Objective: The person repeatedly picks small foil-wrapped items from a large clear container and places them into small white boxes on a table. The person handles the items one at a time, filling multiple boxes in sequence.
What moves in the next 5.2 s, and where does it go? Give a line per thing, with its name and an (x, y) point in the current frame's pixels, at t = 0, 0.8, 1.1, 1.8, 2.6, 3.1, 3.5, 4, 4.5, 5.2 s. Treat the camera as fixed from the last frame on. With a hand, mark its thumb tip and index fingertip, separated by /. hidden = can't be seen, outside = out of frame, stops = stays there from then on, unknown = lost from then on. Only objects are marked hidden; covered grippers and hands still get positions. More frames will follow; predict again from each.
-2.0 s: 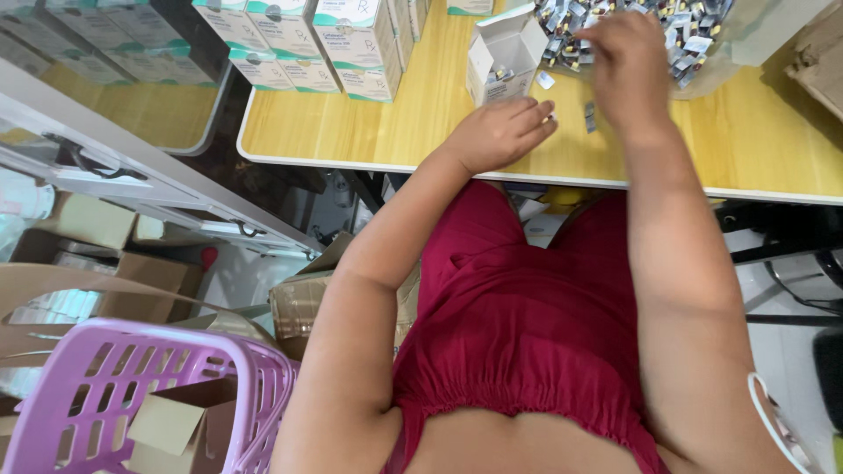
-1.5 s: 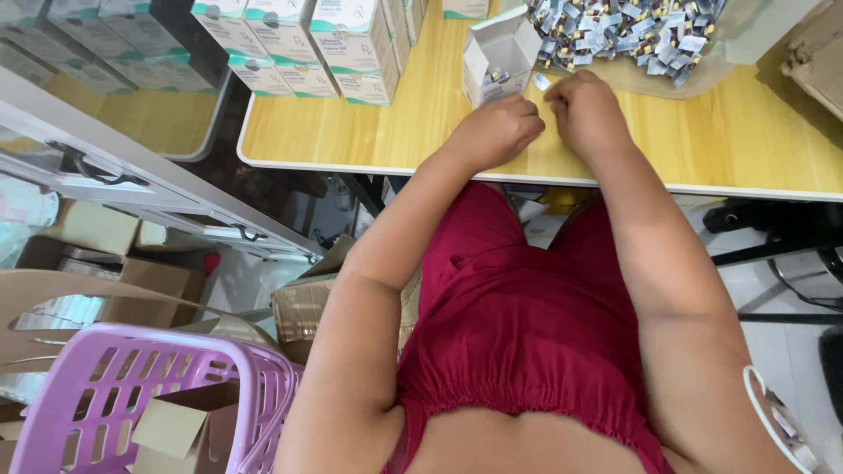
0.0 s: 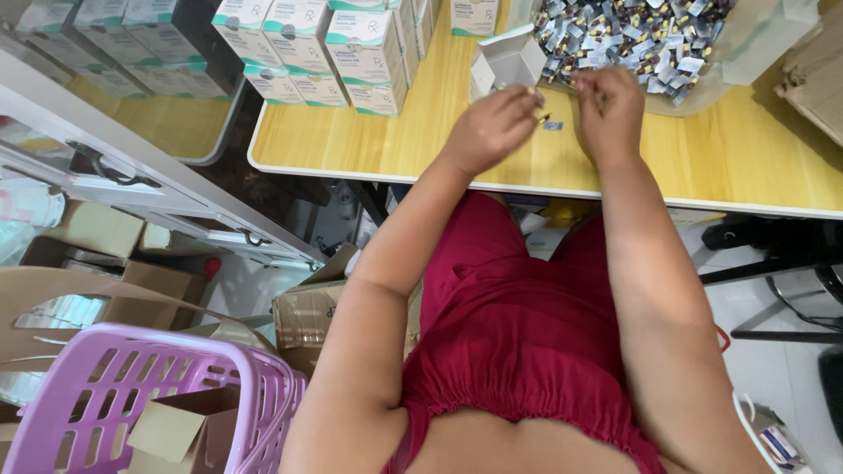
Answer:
handful of foil-wrapped capsules: hidden hidden hidden hidden (563, 106) (559, 129) stops
foil-wrapped capsule: (553, 125) (548, 110) (530, 49) hidden hidden hidden hidden hidden hidden hidden
left hand: (529, 121)/(530, 117) (500, 81)/(505, 76) (510, 90)/(504, 80) (518, 108)/(518, 103) (539, 140)/(537, 135) (536, 141)/(544, 133) (530, 134)/(541, 128) (504, 76)/(512, 72) (532, 143)/(538, 133) (522, 105)/(531, 93)
right hand: (577, 81)/(571, 77) (549, 112)/(550, 105) (530, 68)/(535, 60) (541, 83)/(549, 54) (538, 111)/(541, 101) (554, 86)/(553, 86) (543, 112)/(544, 101) (539, 120)/(539, 104) (560, 72)/(564, 68) (571, 79)/(561, 76)

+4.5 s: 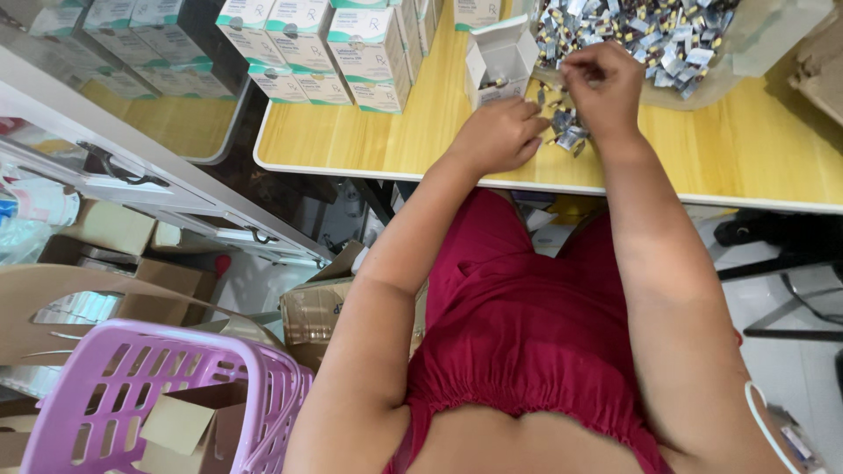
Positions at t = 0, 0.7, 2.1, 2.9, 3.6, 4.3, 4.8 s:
left hand: (535, 141)/(542, 131) (524, 103)/(533, 91) (527, 128)/(531, 124) (531, 128)/(534, 125) (537, 140)/(544, 138) (511, 95)/(509, 94) (535, 105)/(541, 87)
right hand: (564, 68)/(568, 64) (575, 75)/(564, 73) (539, 117)/(537, 111) (541, 108)/(543, 99) (527, 68)/(524, 56) (540, 108)/(544, 101) (544, 98)/(542, 93)

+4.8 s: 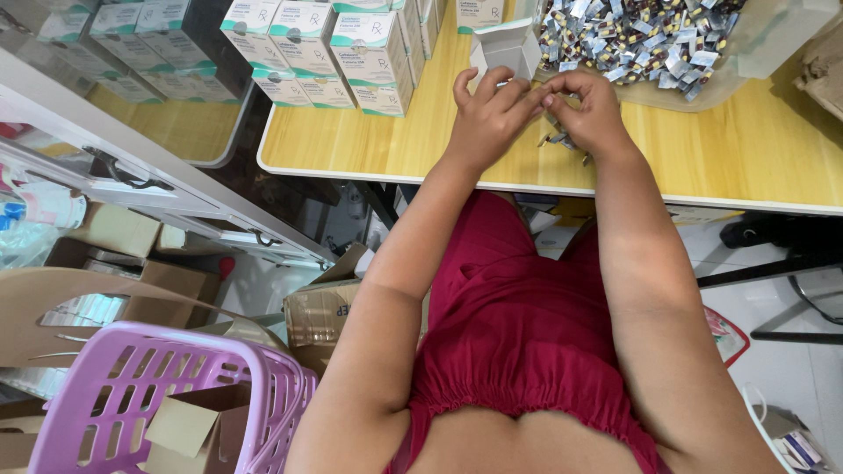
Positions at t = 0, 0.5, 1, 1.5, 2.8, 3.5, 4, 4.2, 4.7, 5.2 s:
handful of foil-wrapped capsules: (558, 133) (558, 133) (558, 133) (558, 133) (558, 133) (558, 133) (589, 117) (577, 112) (556, 112) (556, 112)
left hand: (538, 104)/(545, 86) (502, 87)/(514, 71) (543, 153)/(547, 138) (516, 94)/(523, 74) (540, 124)/(554, 109) (494, 79)/(503, 62) (553, 140)/(571, 107) (551, 140)/(560, 122) (542, 122)/(553, 103) (553, 123)/(558, 103)
right hand: (547, 98)/(545, 92) (558, 106)/(553, 94) (553, 112)/(549, 97) (554, 98)/(551, 86) (553, 106)/(552, 97) (576, 76)/(582, 69) (586, 154)/(613, 103) (563, 139)/(573, 106) (565, 109)/(568, 102) (563, 110)/(571, 100)

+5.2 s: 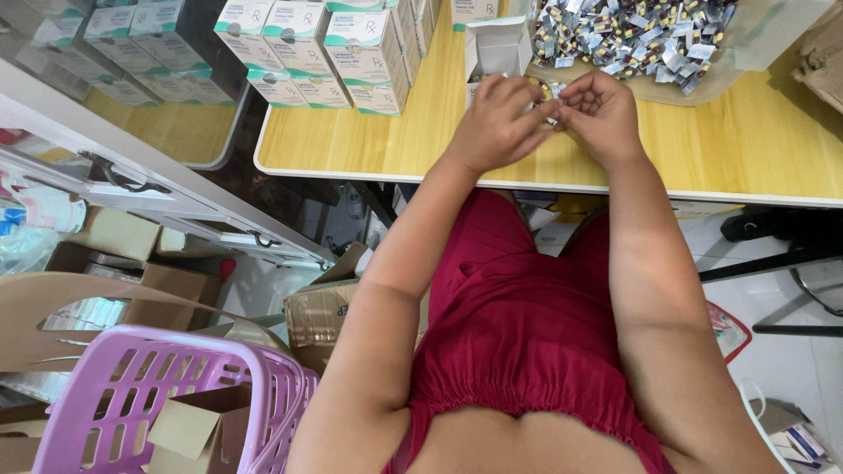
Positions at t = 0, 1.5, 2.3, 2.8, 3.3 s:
left hand: (546, 120)/(550, 100) (536, 140)/(534, 134) (520, 96)/(520, 87) (525, 129)/(517, 124) (530, 125)/(533, 120)
right hand: (556, 108)/(564, 97) (541, 82)/(544, 70) (529, 105)/(534, 98) (550, 69)/(558, 74) (549, 65)/(545, 53)

